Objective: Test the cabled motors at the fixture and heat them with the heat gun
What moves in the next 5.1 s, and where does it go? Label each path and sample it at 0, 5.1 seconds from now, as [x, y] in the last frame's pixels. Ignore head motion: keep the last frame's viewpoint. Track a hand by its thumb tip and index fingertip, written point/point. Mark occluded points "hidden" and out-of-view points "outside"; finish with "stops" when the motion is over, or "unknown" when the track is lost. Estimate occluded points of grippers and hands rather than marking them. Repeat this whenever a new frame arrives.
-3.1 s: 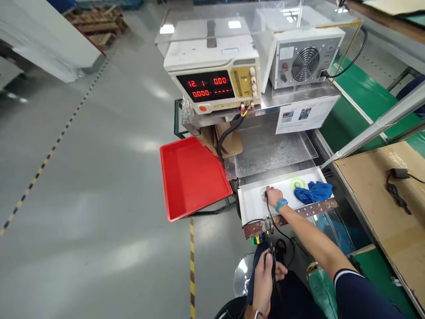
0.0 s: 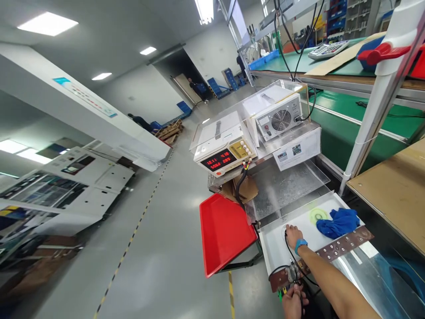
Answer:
right hand: [291, 236]/[288, 229] [282, 236]/[286, 230]

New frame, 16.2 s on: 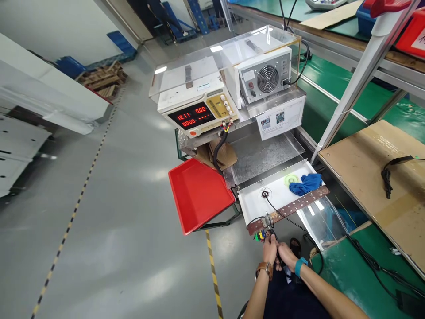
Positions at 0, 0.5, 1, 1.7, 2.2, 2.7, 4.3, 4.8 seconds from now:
small round motor with black cable: [265, 194] [265, 194] [264, 194] [262, 195] [262, 196] [262, 196] [265, 184] hidden
right hand: [272, 240]/[272, 254] [270, 242]/[267, 250] [273, 201]/[271, 199] [265, 199]/[263, 194] [265, 199]/[263, 194] [266, 200]/[262, 194] [262, 187]/[267, 183] unknown

